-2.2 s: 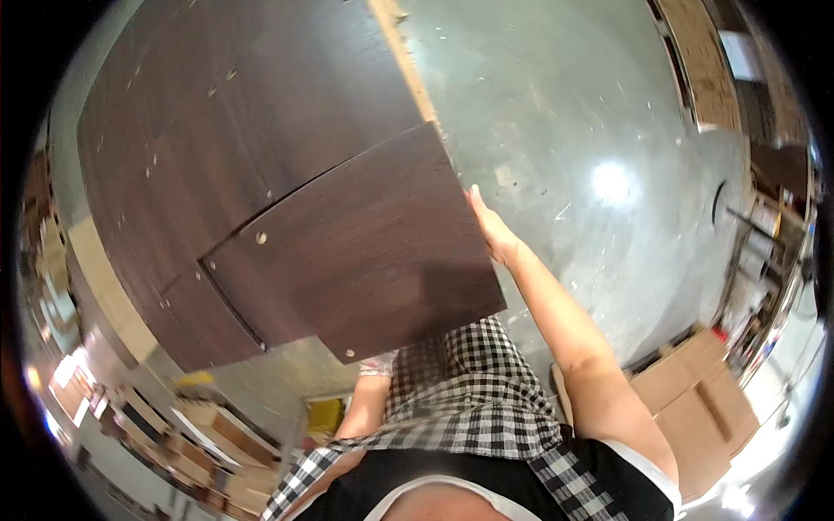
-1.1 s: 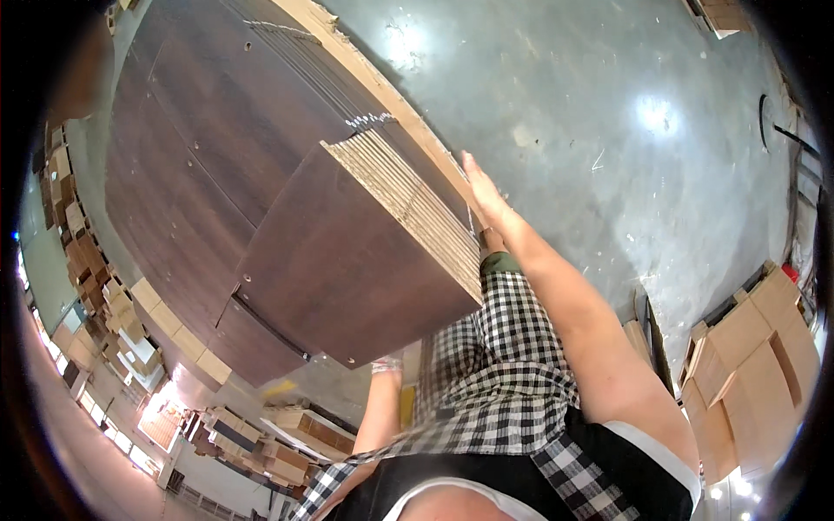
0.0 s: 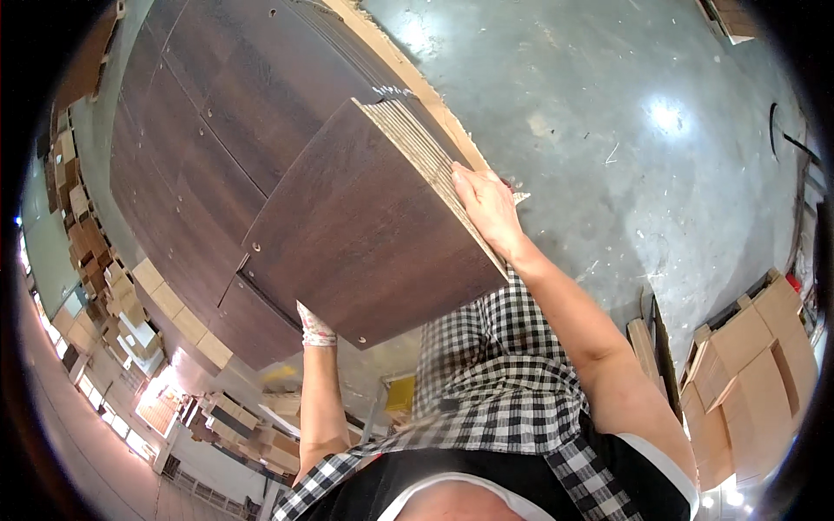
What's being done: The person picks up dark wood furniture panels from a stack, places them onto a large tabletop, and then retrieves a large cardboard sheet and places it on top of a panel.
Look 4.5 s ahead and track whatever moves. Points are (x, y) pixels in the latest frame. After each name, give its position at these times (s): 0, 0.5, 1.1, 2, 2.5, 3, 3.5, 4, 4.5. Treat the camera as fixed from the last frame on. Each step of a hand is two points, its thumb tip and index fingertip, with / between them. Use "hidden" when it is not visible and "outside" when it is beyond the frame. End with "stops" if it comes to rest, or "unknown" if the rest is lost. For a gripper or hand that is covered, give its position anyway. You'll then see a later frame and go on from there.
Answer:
dark wood panel stack: (362, 228) (371, 236) (334, 270) (399, 283) (392, 299) (402, 269) (396, 285) (331, 371) (316, 352)
left hand: (303, 278)/(318, 261) (308, 278)/(324, 263) (320, 328)/(332, 313) (382, 319)/(390, 300) (386, 329)/(380, 310) (397, 298)/(376, 294) (381, 309)/(362, 304) (310, 378)/(307, 365) (296, 351)/(293, 341)
right hand: (457, 180)/(454, 169) (465, 181)/(464, 170) (375, 146)/(363, 75) (488, 197)/(513, 169) (487, 206)/(489, 181) (501, 189)/(510, 167) (508, 206)/(521, 196) (434, 335)/(423, 312) (409, 342)/(400, 322)

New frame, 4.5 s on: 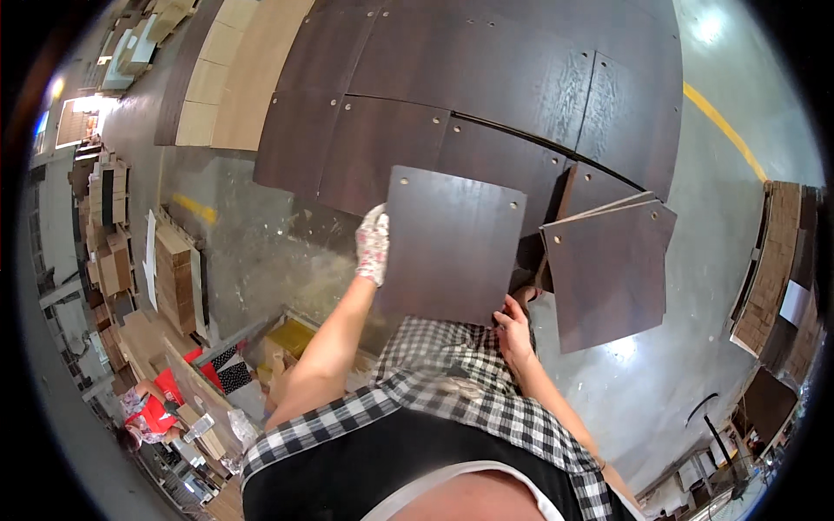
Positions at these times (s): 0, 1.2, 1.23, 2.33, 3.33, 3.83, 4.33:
dark wood panel stack: (450, 245) (491, 211) (490, 210) (523, 195) stops
dark wood panel stack: (609, 274) (609, 274) (609, 274) (609, 274) (594, 282) (461, 215) (454, 192)
left hand: (386, 217)/(387, 206) (432, 266)/(438, 258) (430, 263)/(439, 257) (465, 267)/(472, 269) (538, 225)/(537, 229) (392, 140)/(401, 148) (422, 132)/(423, 121)
right hand: (497, 313)/(501, 293) (525, 293)/(521, 288) (525, 292)/(520, 288) (545, 293)/(539, 284) (639, 320)/(638, 323) (515, 276)/(522, 274) (518, 271)/(516, 270)

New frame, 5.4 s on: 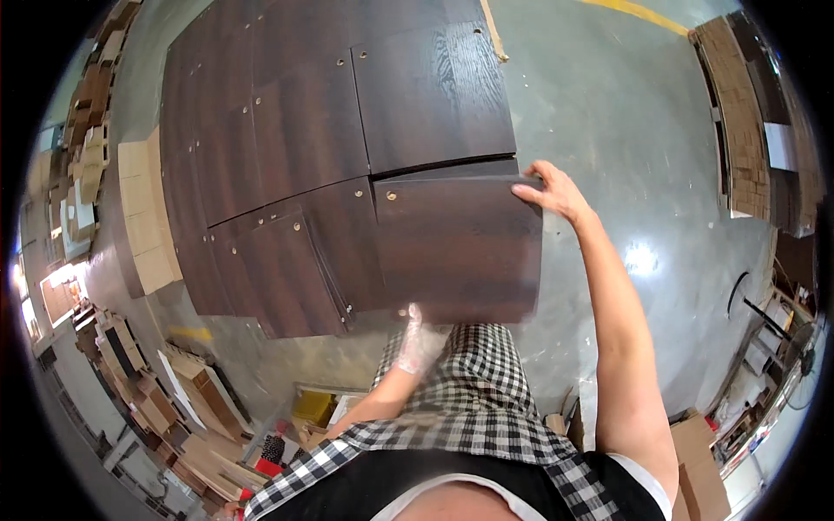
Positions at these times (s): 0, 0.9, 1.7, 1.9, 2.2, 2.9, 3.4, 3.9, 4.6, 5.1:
dark wood panel stack: (459, 250) (488, 272) (487, 257) (481, 255) (469, 261) (460, 268) (451, 274) (440, 284) (479, 300) (485, 288)
dark wood panel stack: (476, 168) (476, 168) (476, 168) (476, 168) (476, 168) (476, 168) (476, 168) (497, 202) (490, 224) (497, 221)
left hand: (410, 305)/(435, 296) (427, 291)/(425, 276) (453, 305)/(434, 291) (451, 312)/(450, 301) (438, 315)/(453, 307) (426, 320)/(444, 311) (417, 322)/(433, 318) (398, 322)/(419, 319) (399, 328)/(414, 322) (417, 323)/(430, 317)
right hand: (516, 190)/(530, 176) (571, 287)/(571, 271) (574, 248)/(570, 228) (558, 229)/(552, 205) (525, 206)/(524, 167) (527, 163)/(515, 161) (531, 172)/(521, 168) (531, 190)/(530, 190) (555, 231)/(553, 232) (548, 249)/(554, 248)

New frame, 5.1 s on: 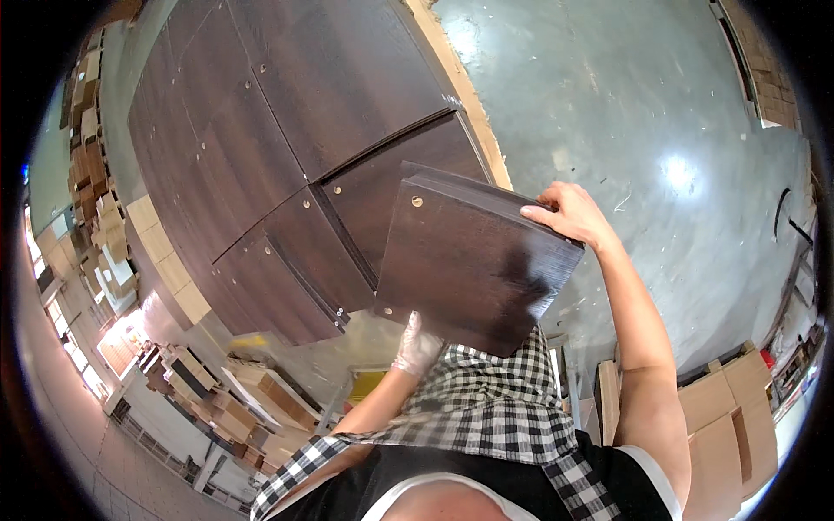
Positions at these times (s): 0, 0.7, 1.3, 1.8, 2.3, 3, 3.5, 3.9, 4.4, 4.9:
dark wood panel stack: (469, 267) (457, 252) (457, 250) (473, 260) (474, 270) (497, 266) (491, 254) (470, 252) (459, 248) (453, 228)
dark wood panel stack: (469, 186) (439, 166) (433, 165) (446, 173) (407, 177) (428, 204) (435, 179) (420, 171) (409, 165) (406, 161)
left hand: (412, 312)/(432, 299) (412, 310)/(439, 289) (412, 310)/(440, 287) (417, 316)/(445, 296) (424, 323)/(450, 308) (429, 302)/(442, 290) (418, 287)/(428, 274) (446, 314)/(446, 293) (448, 310)/(445, 290) (424, 298)/(425, 280)
right hand: (529, 212)/(543, 205) (481, 128)/(459, 111) (484, 132)/(457, 116) (482, 136)/(458, 117) (479, 150)/(489, 139) (568, 210)/(562, 215) (565, 229)/(556, 230) (546, 228)/(536, 223) (529, 216)/(516, 224) (523, 213)/(517, 218)

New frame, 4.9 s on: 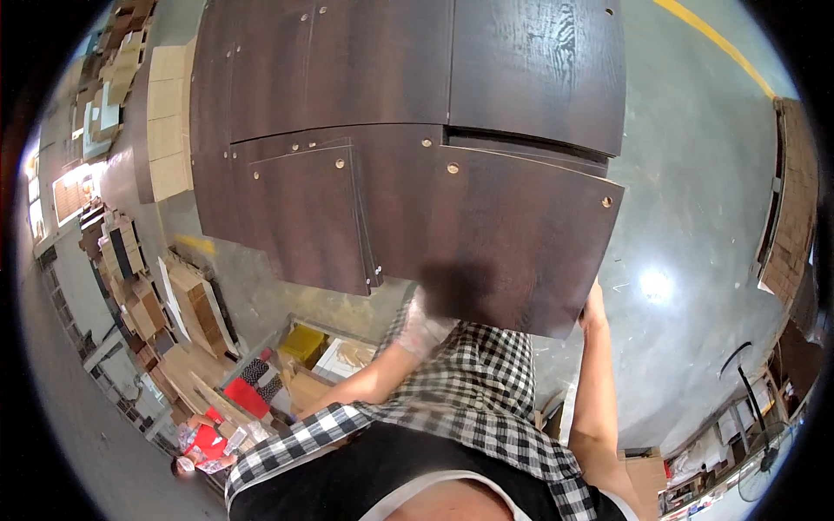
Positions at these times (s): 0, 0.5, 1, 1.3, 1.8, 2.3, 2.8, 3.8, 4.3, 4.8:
dark wood panel stack: (519, 241) (522, 239) (527, 246) (530, 245) (523, 230) (524, 233) (525, 242) (517, 256) (508, 268) (373, 238)
left hand: (457, 290)/(462, 274) (435, 287)/(449, 271) (452, 299)/(462, 288) (468, 313)/(476, 302) (447, 282)/(463, 278) (457, 288)/(470, 282) (462, 299)/(472, 293) (447, 308)/(436, 290) (437, 290)/(424, 274) (322, 284)/(318, 273)
right hand: (589, 261)/(572, 261) (610, 255)/(584, 252) (589, 289)/(593, 273) (596, 285)/(595, 276) (587, 285)/(588, 281) (586, 283)/(589, 276) (584, 286)/(587, 279) (578, 304)/(585, 296) (579, 310)/(569, 305) (460, 258)/(475, 254)

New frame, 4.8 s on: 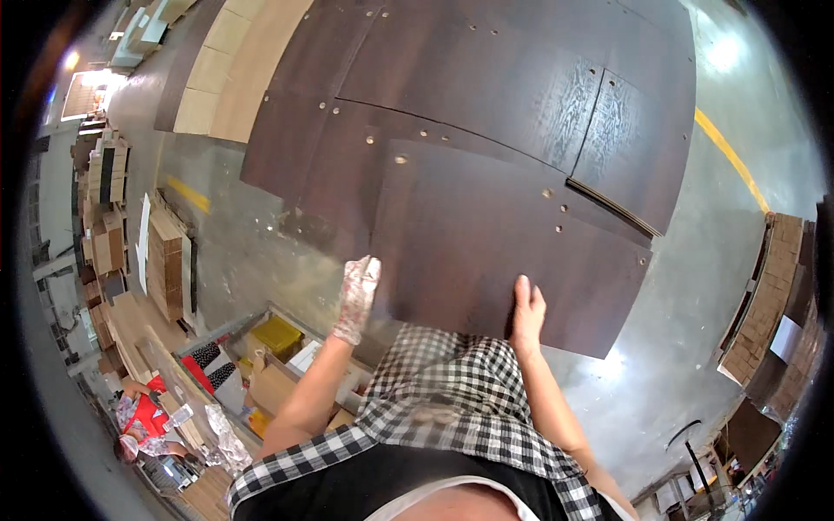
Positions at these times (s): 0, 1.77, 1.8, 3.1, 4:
dark wood panel stack: (459, 241) (407, 218) stops
left hand: (376, 271)/(372, 260) (496, 305)/(510, 303) (496, 304)/(511, 303) (481, 274)/(497, 292) (484, 273)/(487, 283)
right hand: (523, 281)/(523, 283) (577, 353)/(575, 354) (591, 349)/(588, 349) (617, 234)/(605, 232) (611, 244)/(597, 240)

